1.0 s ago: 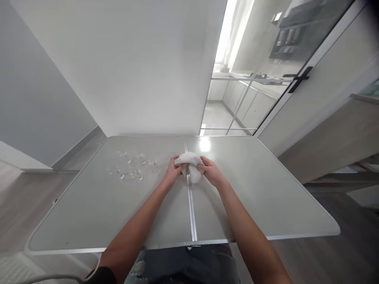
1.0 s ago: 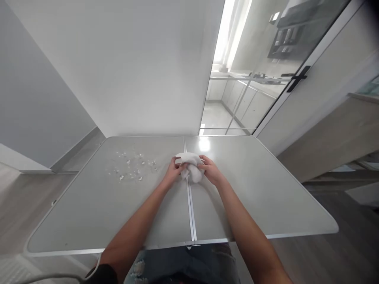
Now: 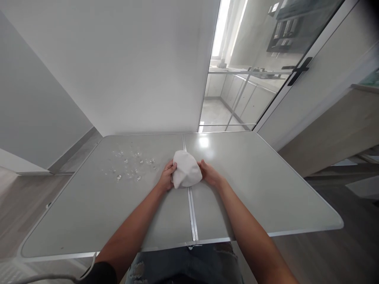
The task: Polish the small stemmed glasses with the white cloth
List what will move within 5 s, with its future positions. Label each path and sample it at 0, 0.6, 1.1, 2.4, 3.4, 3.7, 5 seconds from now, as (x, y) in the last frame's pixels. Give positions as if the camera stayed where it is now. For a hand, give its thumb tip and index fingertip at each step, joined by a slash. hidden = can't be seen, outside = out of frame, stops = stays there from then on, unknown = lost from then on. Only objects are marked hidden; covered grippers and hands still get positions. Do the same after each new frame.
white cloth: (187, 170) (190, 169) (196, 166) (236, 151) (198, 161) (191, 169) (195, 167)
small clear stemmed glass: (151, 161) (151, 161) (151, 161) (147, 157) (184, 167) (187, 171) (189, 167)
left hand: (177, 163)/(182, 160) (174, 159)/(177, 160) (182, 165)/(182, 164) (158, 158)/(152, 150) (188, 174)/(184, 160) (189, 178)/(189, 165) (191, 176)/(187, 163)
right hand: (201, 160)/(191, 166) (206, 165)/(206, 158) (215, 155)/(211, 156) (239, 152)/(229, 152) (201, 168)/(198, 164) (194, 178)/(188, 160) (200, 164)/(196, 151)

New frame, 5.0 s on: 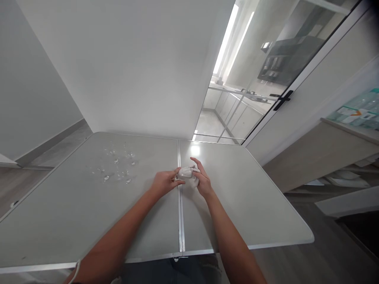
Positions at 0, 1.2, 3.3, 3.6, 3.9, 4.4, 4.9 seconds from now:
white cloth: (189, 174) (192, 178) hidden (198, 171) (200, 169) (196, 172) (199, 165)
small clear stemmed glass: (183, 174) (187, 178) hidden (193, 172) (193, 169) (190, 173) (183, 164)
left hand: (184, 183)/(181, 170) (183, 180)/(185, 183) unknown
right hand: (194, 172)/(191, 159) (197, 175)/(192, 169) unknown

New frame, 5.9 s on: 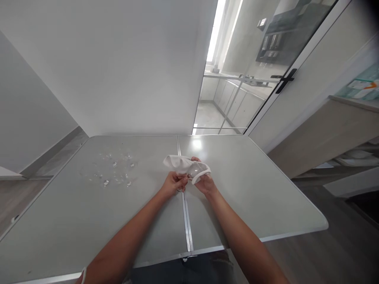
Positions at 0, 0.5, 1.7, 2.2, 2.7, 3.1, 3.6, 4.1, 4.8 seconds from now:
white cloth: (187, 166) (195, 168) (189, 161) (185, 169) (184, 178) (182, 187) (181, 179) (184, 178) (189, 172)
small clear stemmed glass: (192, 172) (193, 173) (186, 166) (184, 167) (183, 168) (181, 169) (176, 167) (174, 167) (173, 166)
left hand: (189, 178)/(188, 183) (189, 181)/(186, 185) (183, 172)/(185, 178) (186, 172)/(188, 181) (174, 166)/(179, 161) (178, 172)/(182, 163) (174, 170)/(176, 161) (176, 172)/(172, 159) (177, 171)/(168, 158)
right hand: (201, 175)/(193, 160) (199, 177)/(194, 162) (198, 161)/(191, 159) (185, 171)/(185, 163) unknown

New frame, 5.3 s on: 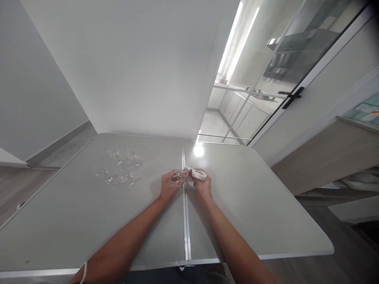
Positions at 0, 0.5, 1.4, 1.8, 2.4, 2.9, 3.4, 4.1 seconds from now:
white cloth: (195, 176) (193, 176) (187, 175) (194, 177) (187, 178) (190, 174) (191, 179) (189, 179)
small clear stemmed glass: (179, 177) (174, 175) (170, 171) (172, 170) (167, 170) (169, 171) (168, 167) (181, 171)
left hand: (187, 178)/(186, 175) (186, 175)/(184, 174) (180, 171)/(178, 171) (182, 171)/(181, 171) (180, 171)/(177, 171) (182, 172)/(178, 172) (181, 171)/(178, 171) (186, 177)/(186, 171)

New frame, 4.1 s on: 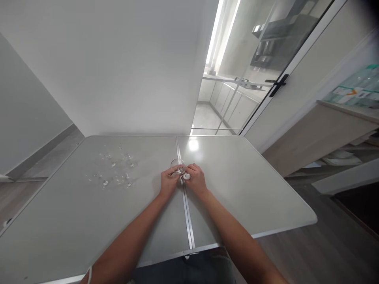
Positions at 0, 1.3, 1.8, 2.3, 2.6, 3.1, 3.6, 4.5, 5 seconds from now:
white cloth: (187, 175) (205, 157) (170, 177) (141, 177) (195, 171) (199, 164) (197, 168) (195, 166) (191, 169)
small clear stemmed glass: (178, 168) (205, 150) stops
small clear stemmed glass: (125, 180) (125, 180) (125, 180) (141, 173) (182, 175) (173, 166) (179, 165) (174, 164) (183, 170)
left hand: (183, 173)/(183, 167) (178, 169)/(176, 178) (172, 167)/(174, 177) (172, 167)/(175, 180) (173, 167)/(185, 180) (177, 170)/(176, 163) (176, 172)/(176, 165) (175, 169)/(174, 162) (179, 177)/(182, 168)
right hand: (185, 174)/(183, 176) (202, 156)/(204, 157) (166, 175)/(165, 168) (134, 177)/(141, 178) (189, 166)/(191, 170) (203, 159)/(199, 154) (212, 154)/(203, 159) (209, 154)/(203, 155) (192, 172)/(190, 156)

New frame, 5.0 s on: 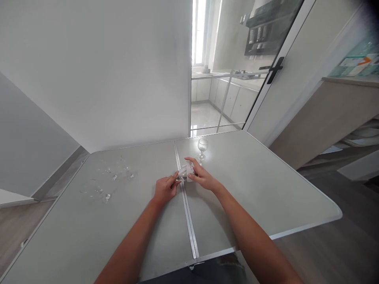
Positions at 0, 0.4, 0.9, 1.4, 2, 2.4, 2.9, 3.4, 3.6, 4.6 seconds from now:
left hand: (178, 181)/(180, 172) (179, 181)/(179, 173) (181, 181)/(182, 174) (180, 179)/(182, 178) (180, 180)/(183, 187) (181, 180)/(182, 174) (181, 181)/(183, 175) (185, 183)/(182, 188) stops
right hand: (188, 175)/(185, 159) (190, 173)/(184, 161) (189, 180)/(184, 166) (188, 179)/(184, 166) (190, 182)/(183, 170) (189, 170)/(187, 158) (187, 180)/(183, 167) (188, 174)/(187, 169) (188, 182)/(184, 170) (188, 179)/(190, 162)

